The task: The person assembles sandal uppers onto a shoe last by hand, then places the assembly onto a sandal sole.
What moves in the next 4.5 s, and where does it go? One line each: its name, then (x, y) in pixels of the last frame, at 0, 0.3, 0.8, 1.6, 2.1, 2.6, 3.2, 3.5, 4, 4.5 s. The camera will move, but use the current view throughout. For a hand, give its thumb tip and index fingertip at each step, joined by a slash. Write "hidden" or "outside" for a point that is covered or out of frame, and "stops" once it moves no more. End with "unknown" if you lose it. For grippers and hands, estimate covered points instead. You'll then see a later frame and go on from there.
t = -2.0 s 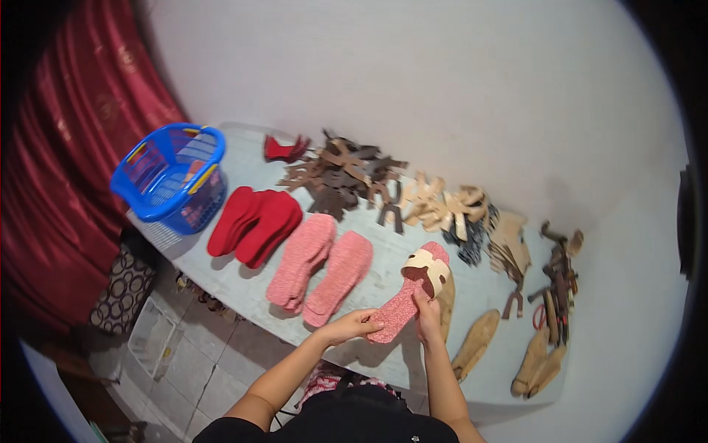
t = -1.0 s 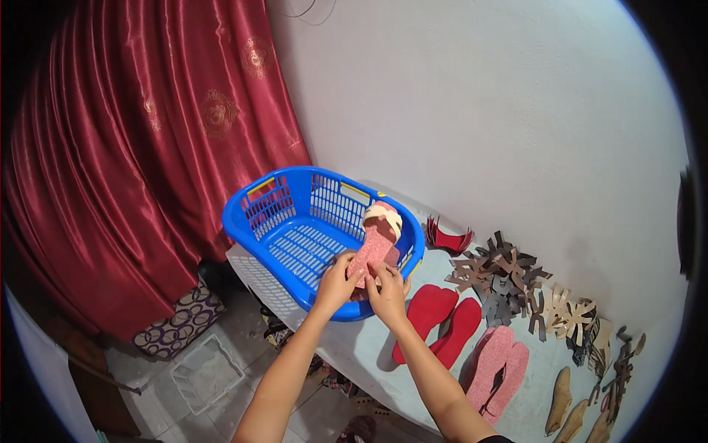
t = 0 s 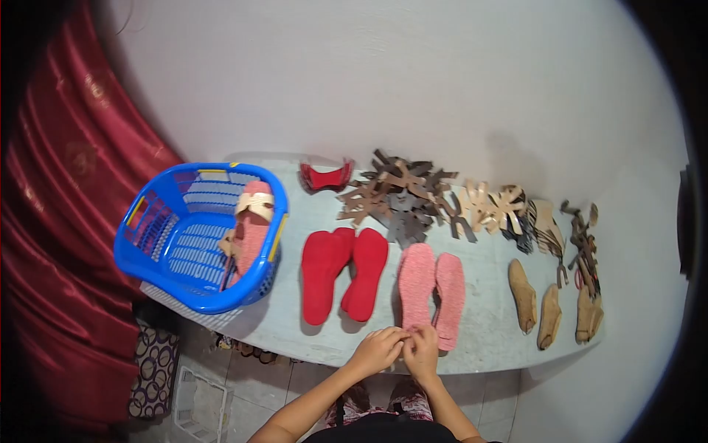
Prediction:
pink patterned insole: (449, 299) (451, 291) (488, 290) (502, 300) (493, 301) (493, 285) stops
wooden shoe last: (522, 295) (522, 295) (522, 295) (517, 294) (501, 300) (493, 299) (490, 302) (489, 302) (486, 303) (482, 304)
left hand: (402, 344)/(405, 335) (452, 333)/(453, 319) (489, 318)/(486, 307) (506, 319)/(500, 308) (493, 324)/(492, 308) (496, 323)/(494, 309) (499, 332)/(496, 326) (499, 331)/(496, 326) (498, 332)/(494, 326) (496, 337)/(491, 322)
right hand: (407, 339)/(409, 331) (436, 331)/(457, 308) (485, 327)/(498, 303) (523, 310)/(533, 294) (506, 315)/(518, 299) (497, 316)/(511, 300) (504, 337)/(509, 319) (504, 339)/(508, 319) (502, 339)/(508, 323) (503, 343)/(505, 328)

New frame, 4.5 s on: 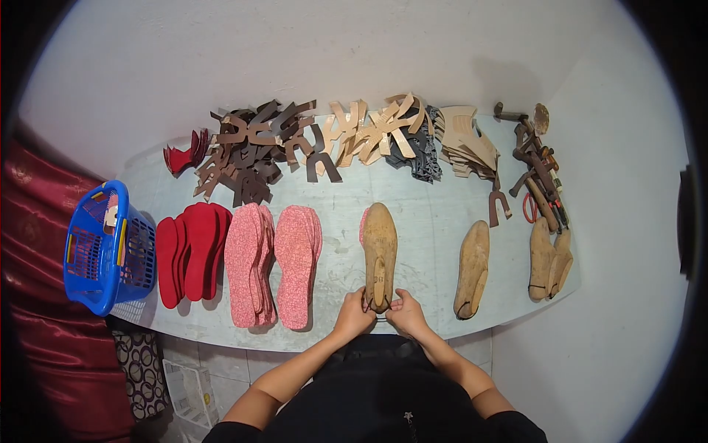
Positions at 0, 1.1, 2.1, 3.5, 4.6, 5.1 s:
cream H-shaped sandal strap: (393, 126) (393, 126) (393, 126) (393, 126) (400, 169) (370, 193)
left hand: (370, 309)/(364, 288) (364, 307)/(370, 292) (361, 281)/(359, 271) (363, 192)/(356, 190) (368, 163)/(395, 172) (370, 202)/(374, 185)
right hand: (387, 315)/(397, 291) (393, 300)/(395, 294) (403, 286)/(399, 286) (410, 167)/(416, 159) (422, 158)/(414, 151) (409, 242)/(403, 223)

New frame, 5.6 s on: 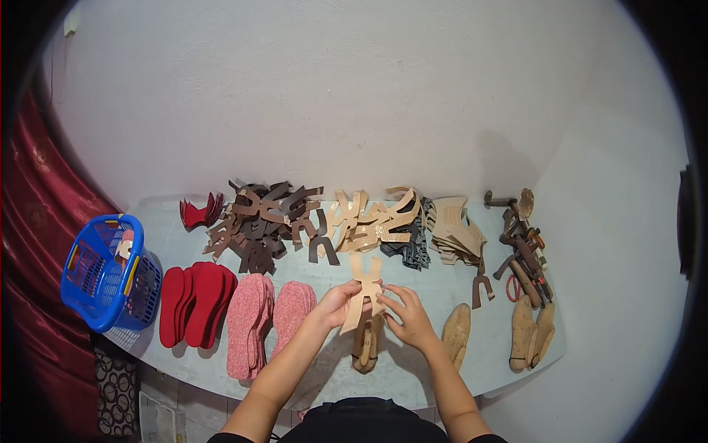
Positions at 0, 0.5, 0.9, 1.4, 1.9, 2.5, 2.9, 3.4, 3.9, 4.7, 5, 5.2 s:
pink patterned insole: hidden hidden hidden hidden hidden hidden hidden hidden hidden (384, 289) (380, 302) (379, 304)
cream H-shaped sandal strap: (366, 288) (362, 290) (378, 286) (384, 290) (366, 289) (367, 303) (365, 302) (367, 303) (367, 303) (369, 315) (365, 328) (363, 330)
left hand: (359, 284)/(373, 278) (347, 279)/(355, 265) (341, 292)/(348, 279) (363, 288)/(369, 283) (346, 287)/(352, 284) (328, 318)/(328, 321) (363, 303)/(353, 291) (363, 301)/(353, 292) (362, 297)/(358, 285) (369, 305)/(365, 285) (362, 320)/(359, 294) (360, 320)/(357, 296)
right hand: (391, 315)/(382, 298) (389, 322)/(384, 313) (408, 295)/(414, 276) (405, 261)/(411, 234) (396, 288)/(391, 285) (397, 294)/(397, 286) (373, 300)/(376, 288) (375, 304)/(378, 289) (377, 303)/(378, 289) (388, 309)/(390, 294) (392, 315)/(389, 306) (390, 318)/(389, 309)

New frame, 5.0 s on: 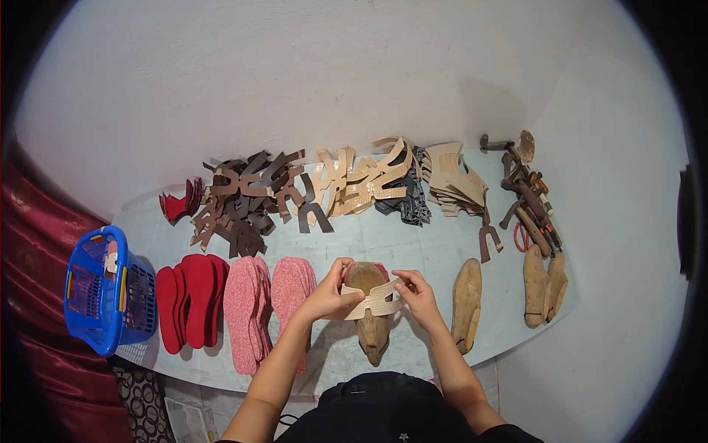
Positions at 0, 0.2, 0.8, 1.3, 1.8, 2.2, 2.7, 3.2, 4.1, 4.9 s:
pink patterned insole: (383, 272) (381, 275) (375, 281) (378, 281) (383, 277) (385, 278) (385, 278) (361, 272) stops
cream H-shaped sandal strap: (370, 301) (369, 305) (370, 316) (371, 312) (372, 309) (374, 311) (374, 312) (376, 308) stops
left hand: (365, 296)/(358, 266) (363, 296)/(356, 268) (367, 318)/(359, 281) (367, 312)/(360, 281) (370, 307)/(363, 277) (369, 304)/(364, 282) (370, 296)/(365, 274) (350, 292)/(349, 273) (344, 294)/(347, 285) (360, 301)/(361, 291)
right hand: (398, 285)/(394, 274) (396, 288)/(394, 278) (394, 295)/(395, 285) (403, 291)/(410, 278) (384, 304)/(387, 288) (386, 305)/(387, 288) (388, 305)/(387, 289) (391, 302)/(391, 286) (388, 307)/(393, 292) (389, 300)/(391, 287)

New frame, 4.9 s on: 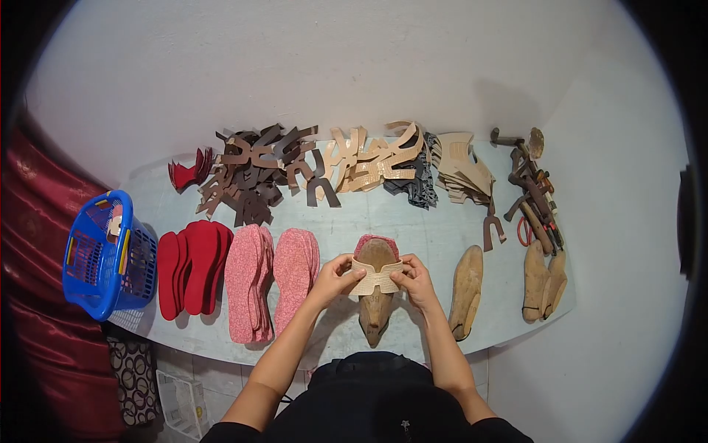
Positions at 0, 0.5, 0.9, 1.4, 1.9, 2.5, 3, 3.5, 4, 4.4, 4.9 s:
pink patterned insole: (364, 241) (347, 246) (366, 247) (366, 249) (363, 243) (357, 241) (356, 243) (372, 240) (376, 241) (369, 244) (370, 243)
left hand: (364, 272)/(365, 263) (363, 272)/(367, 261) (359, 272)/(363, 261) (360, 273)/(364, 264) (357, 266)/(362, 262) (365, 267)/(368, 257) (367, 268)/(362, 258) (346, 277)/(351, 270) (352, 284)/(345, 262) (364, 286)/(353, 263) (360, 286)/(368, 281)
right hand: (392, 274)/(395, 262) (382, 276)/(386, 255) (395, 280)/(391, 273) (380, 284)/(372, 274) (373, 291)/(369, 276) (378, 270)/(373, 256) (378, 273)/(370, 266) (391, 272)/(382, 265) (395, 271)/(385, 263) (391, 276)/(380, 267) (390, 274)/(380, 265)

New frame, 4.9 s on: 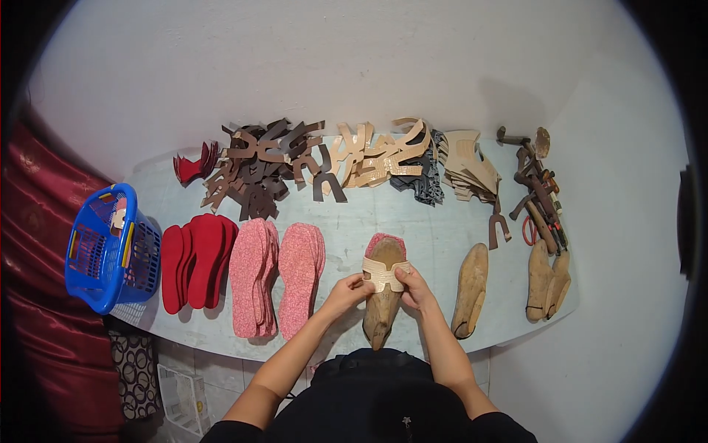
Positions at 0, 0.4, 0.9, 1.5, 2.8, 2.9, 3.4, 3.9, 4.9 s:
pink patterned insole: (376, 238) (376, 239) (377, 237) (370, 238) (364, 239) (362, 238) (360, 237) (345, 228) hidden
wooden shoe last: (382, 298) (381, 298) (382, 298) (379, 297) (376, 296) (375, 296) (373, 295) (366, 286) (355, 269)
cream H-shaped sandal strap: (385, 277) (384, 278) (385, 276) (380, 275) (376, 274) (375, 275) (374, 273) (364, 262) (343, 234)
left hand: (366, 281)/(374, 277) (378, 288)/(380, 277) (370, 267)/(374, 258) (369, 265)/(373, 260) (361, 264)/(369, 262) (359, 263)/(368, 261) (359, 264)/(367, 260) (342, 255)/(371, 255) (321, 240)/(353, 232)
right hand: (396, 270)/(386, 260) (397, 271)/(387, 261) (398, 271)/(388, 262) (389, 268)/(392, 263) (394, 269)/(387, 264) (391, 277)/(385, 274) (387, 281)/(378, 278) (384, 266)/(369, 265) (376, 300)/(369, 294)

